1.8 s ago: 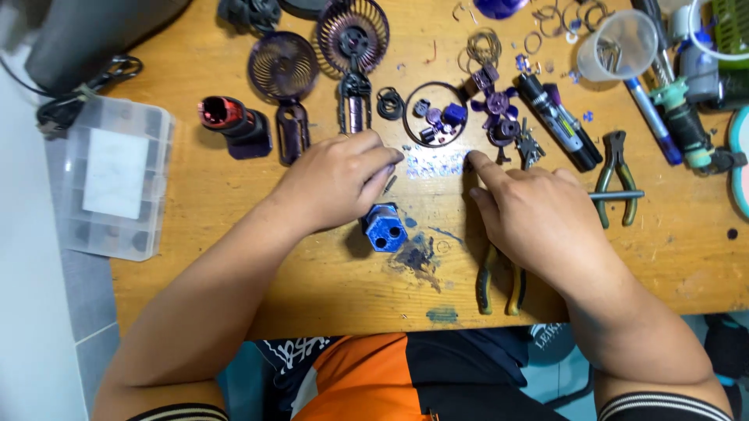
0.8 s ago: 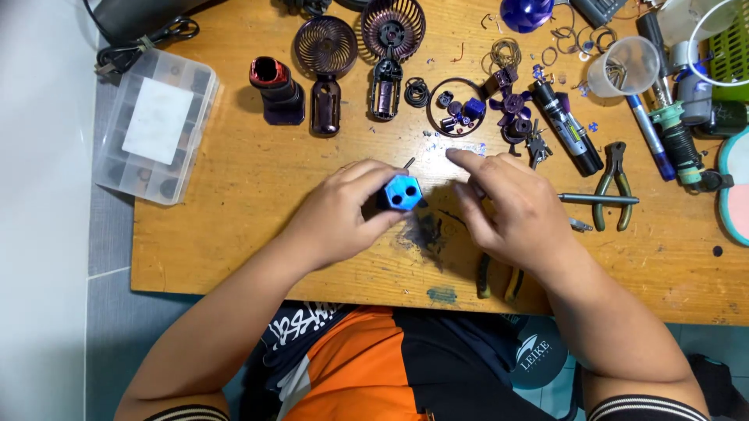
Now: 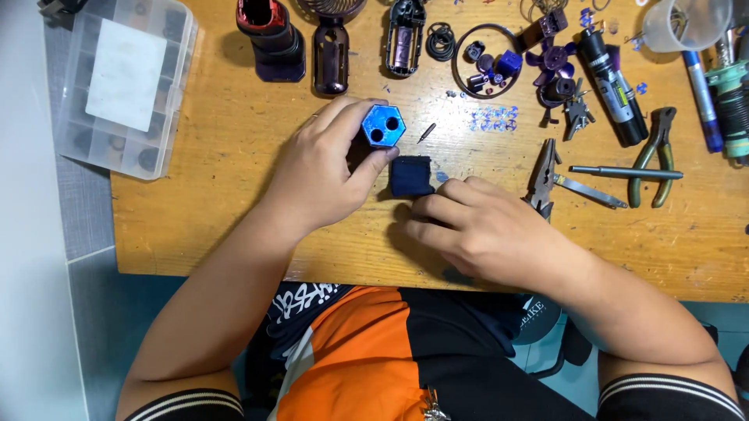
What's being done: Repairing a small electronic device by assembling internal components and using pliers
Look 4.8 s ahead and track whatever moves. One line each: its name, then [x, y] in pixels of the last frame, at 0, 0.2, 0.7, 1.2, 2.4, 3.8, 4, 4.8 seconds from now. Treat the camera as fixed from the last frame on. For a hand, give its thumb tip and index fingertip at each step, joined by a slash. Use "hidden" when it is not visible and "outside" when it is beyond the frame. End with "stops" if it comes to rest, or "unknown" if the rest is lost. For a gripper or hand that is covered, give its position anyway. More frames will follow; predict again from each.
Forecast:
blue hexagonal two-hole tool: [382, 127] [376, 122] [374, 115] [379, 116] [379, 116] [385, 109] [358, 67] [361, 113]
left hand: [386, 154]/[384, 112] [382, 147]/[377, 104] [382, 143]/[372, 99] [383, 143]/[353, 80] [461, 252]/[461, 236] [398, 126]/[394, 79] [355, 65]/[347, 24] [375, 143]/[367, 90]
right hand: [425, 233]/[412, 229] [424, 237]/[413, 234] [438, 245]/[436, 245] [438, 239]/[443, 229] [559, 100]/[561, 90] [508, 161]/[508, 159] [515, 161]/[519, 156] [591, 104]/[572, 101]

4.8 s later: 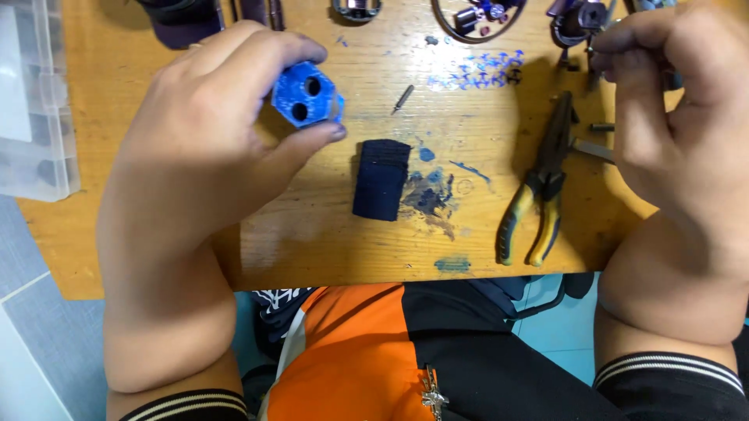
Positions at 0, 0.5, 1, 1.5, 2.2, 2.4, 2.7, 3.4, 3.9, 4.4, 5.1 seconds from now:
left hand: [335, 134]/[310, 63] [452, 231]/[436, 211] [426, 224]/[398, 212] [441, 177]/[434, 148] [443, 186]/[436, 160] [441, 186]/[433, 160] [469, 185]/[465, 166] [469, 110]/[456, 111] [436, 120]/[446, 114] [450, 146]/[449, 133] [456, 123]/[460, 134]
right hand: [632, 47]/[605, 44] [545, 134]/[514, 102] [462, 173]/[440, 128] [540, 144]/[520, 101] [547, 104]/[557, 82] [577, 85]/[579, 70] [578, 89]/[608, 67] [592, 76]/[660, 92] [614, 57]/[678, 84] [604, 67]/[663, 82] [581, 86]/[607, 59]

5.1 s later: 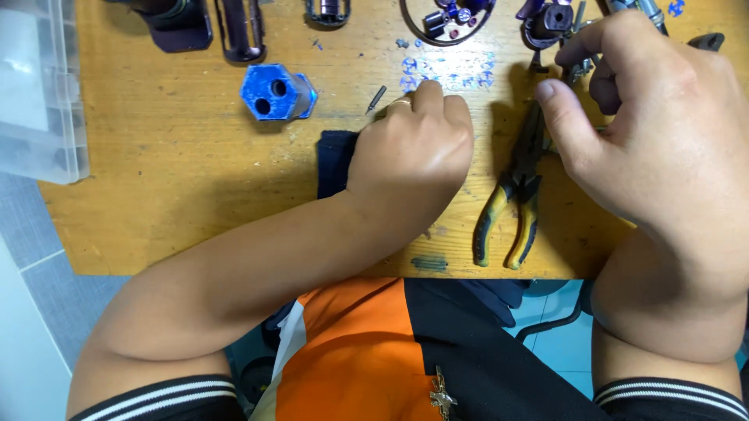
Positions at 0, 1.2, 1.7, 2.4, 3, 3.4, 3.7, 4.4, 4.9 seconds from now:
small metal screwdriver bit: [376, 98] [376, 98] [376, 98] [376, 98] [376, 98] [389, 81] [400, 92] [416, 100] [431, 108]
thin metal shaft pin: hidden [531, 55] [554, 49] hidden hidden hidden hidden hidden hidden
left hand: [430, 122]/[434, 132] [415, 140]/[419, 111] [412, 149]/[396, 137] [404, 241]/[399, 246] [397, 138]/[381, 125] [355, 84]/[366, 100] [385, 102]/[374, 103] [419, 128]/[417, 76] [413, 112]/[420, 99]
right hand: [552, 86]/[576, 59] [531, 62]/[536, 26] [535, 57]/[565, 36] [465, 112]/[484, 109] [471, 125]/[493, 122] [467, 113]/[469, 104] [445, 125]/[459, 111] [444, 110]/[439, 98] [441, 109]/[440, 101]

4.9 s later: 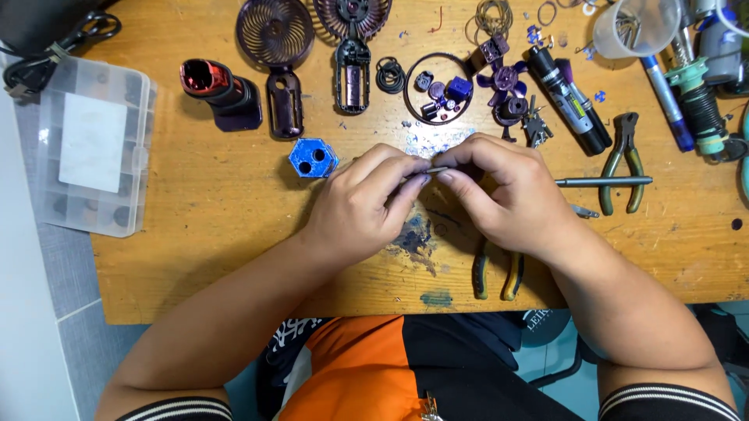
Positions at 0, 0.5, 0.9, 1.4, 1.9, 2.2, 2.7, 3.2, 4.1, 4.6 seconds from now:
small metal screwdriver bit: [434, 171] [435, 175] [436, 175] [437, 179] [437, 183] [438, 186] [438, 186] [436, 181] [442, 192] [434, 188]
left hand: [421, 173]/[426, 165] [421, 175]/[422, 174] [419, 177]/[419, 174] [418, 179]/[421, 180] [417, 180]/[421, 183] [418, 183]/[422, 186] [417, 183]/[422, 185] [416, 182]/[419, 182] [423, 198]/[426, 186] [413, 190]/[419, 185]
right hand: [442, 171]/[440, 165] [444, 174]/[443, 173] [443, 177]/[443, 170] [446, 179]/[450, 180] [447, 180]/[454, 191] [448, 180]/[457, 201] [449, 181]/[455, 198] [444, 182]/[445, 179] [444, 195]/[452, 186] [444, 189]/[444, 186]

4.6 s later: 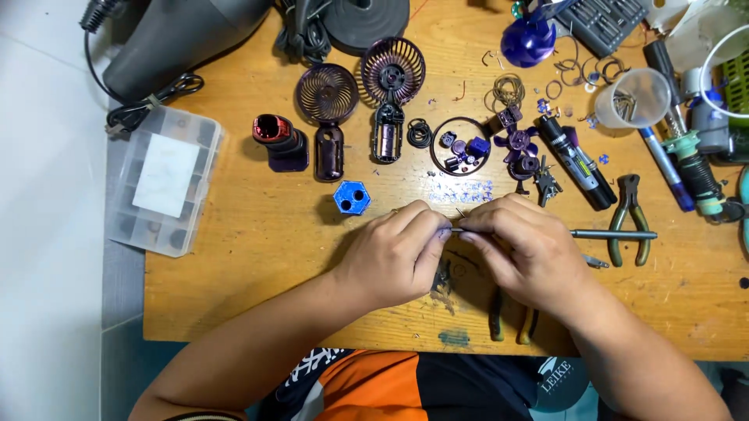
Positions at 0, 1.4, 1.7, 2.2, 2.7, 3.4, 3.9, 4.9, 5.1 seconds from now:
left hand: [439, 231]/[443, 228] [440, 235]/[440, 238] [440, 237]/[441, 238] [439, 236]/[438, 241] [444, 239]/[448, 228] [439, 237]/[439, 241] stops
right hand: [465, 232]/[465, 230] [467, 232]/[465, 230] [458, 240]/[463, 235] [471, 229]/[461, 227] [462, 238]/[466, 232] [461, 239]/[465, 234] [461, 247]/[464, 231] [463, 254]/[462, 230] [460, 242]/[466, 239]

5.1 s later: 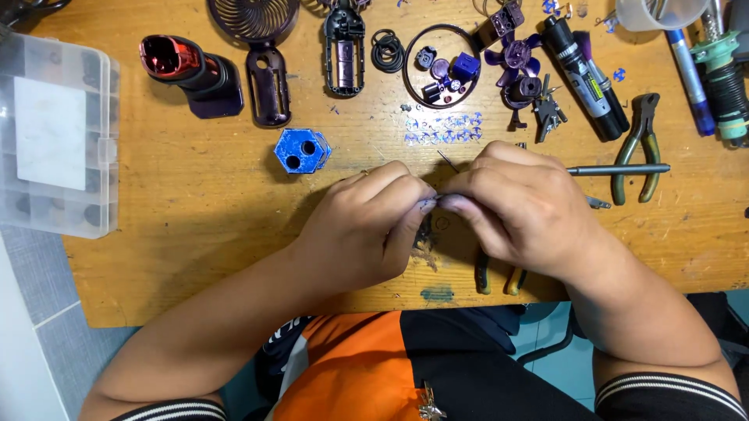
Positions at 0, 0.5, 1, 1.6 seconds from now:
small metal screwdriver bit: [440, 198] [471, 163] [477, 149] [483, 148]
left hand: [421, 201]/[421, 204] [422, 188]/[429, 181] [406, 150]/[403, 156] [391, 147]/[394, 147]
right hand: [444, 199]/[451, 194] [478, 160]/[492, 160] [481, 146]/[497, 145] [487, 144]/[503, 143]

